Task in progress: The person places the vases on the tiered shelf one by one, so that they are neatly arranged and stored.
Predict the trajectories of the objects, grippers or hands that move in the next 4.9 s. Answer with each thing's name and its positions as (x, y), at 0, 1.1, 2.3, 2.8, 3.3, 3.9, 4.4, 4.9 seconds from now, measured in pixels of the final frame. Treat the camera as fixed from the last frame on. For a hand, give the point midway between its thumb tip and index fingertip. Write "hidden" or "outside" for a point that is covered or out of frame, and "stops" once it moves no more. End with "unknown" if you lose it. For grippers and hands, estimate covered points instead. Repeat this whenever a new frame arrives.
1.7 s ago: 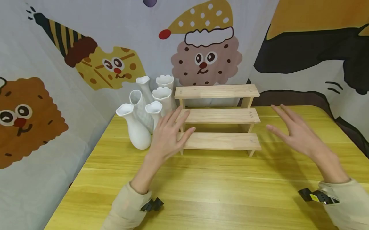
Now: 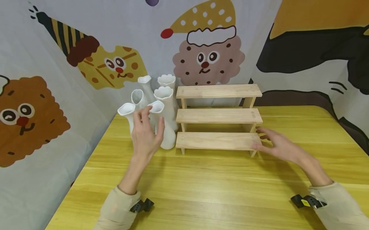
white bulbous vase with wavy rim: (164, 128) (164, 127) (162, 124) (167, 122) (182, 122) (198, 121) (213, 120) (225, 119)
left hand: (157, 113) (158, 110) (155, 104) (161, 99) (177, 98) (198, 96) (213, 95) (229, 95)

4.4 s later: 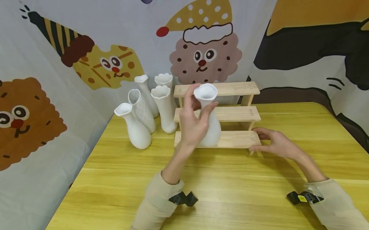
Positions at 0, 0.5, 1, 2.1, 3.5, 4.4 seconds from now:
white bulbous vase with wavy rim: (209, 119) (222, 118) (235, 119) (243, 120) stops
left hand: (210, 94) (226, 93) (241, 94) (251, 94) (244, 98) (220, 99)

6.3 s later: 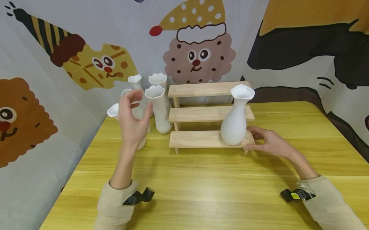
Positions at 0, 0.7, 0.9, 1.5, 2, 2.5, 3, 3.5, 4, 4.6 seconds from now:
white bulbous vase with wavy rim: (122, 123) (122, 123) (122, 123) (130, 129) (130, 129) (130, 130) (135, 130) (147, 130) (158, 128) (173, 124)
left hand: (146, 97) (120, 103) (118, 105) (120, 108) (119, 110) (121, 109) (126, 109) (138, 108) (152, 105) (170, 100)

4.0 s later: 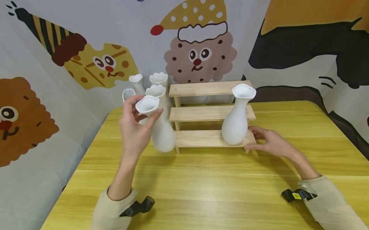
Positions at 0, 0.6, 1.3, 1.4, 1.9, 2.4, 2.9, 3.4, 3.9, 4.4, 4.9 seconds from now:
white bulbous vase with wavy rim: (159, 127) (175, 123) (186, 121) (187, 120) (192, 120) stops
left hand: (153, 104) (172, 99) (186, 97) (187, 97) (194, 96) (195, 95) (195, 95) (192, 92) (185, 90) (180, 89) (166, 88)

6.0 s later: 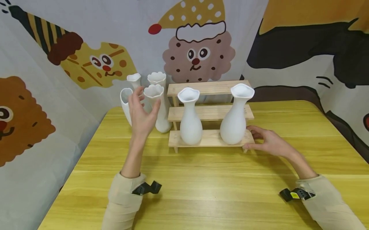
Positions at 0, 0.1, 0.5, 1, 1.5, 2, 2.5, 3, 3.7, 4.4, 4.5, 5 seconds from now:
tall white vase with scalloped rim: (160, 109) (160, 109) (160, 109) (160, 109) (159, 109) (159, 109) (160, 106) (157, 102) (157, 94) (153, 66) (153, 60) (161, 40)
left hand: (152, 94) (152, 94) (151, 95) (153, 95) (156, 95) (158, 96) (158, 92) (153, 85) (148, 76) (149, 44) (150, 39) (159, 16)

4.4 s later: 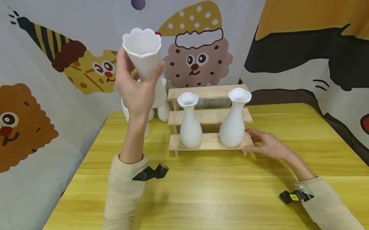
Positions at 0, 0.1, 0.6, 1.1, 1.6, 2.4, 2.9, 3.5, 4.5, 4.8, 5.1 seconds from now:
tall white vase with scalloped rim: (152, 73) (152, 69) (160, 51) (177, 43) (202, 47) (223, 59) (224, 65) (225, 72) (228, 80) (229, 81) (229, 82)
left hand: (149, 51) (150, 46) (159, 25) (179, 15) (206, 21) (229, 35) (231, 41) (231, 47) (235, 56) (236, 58) (237, 60)

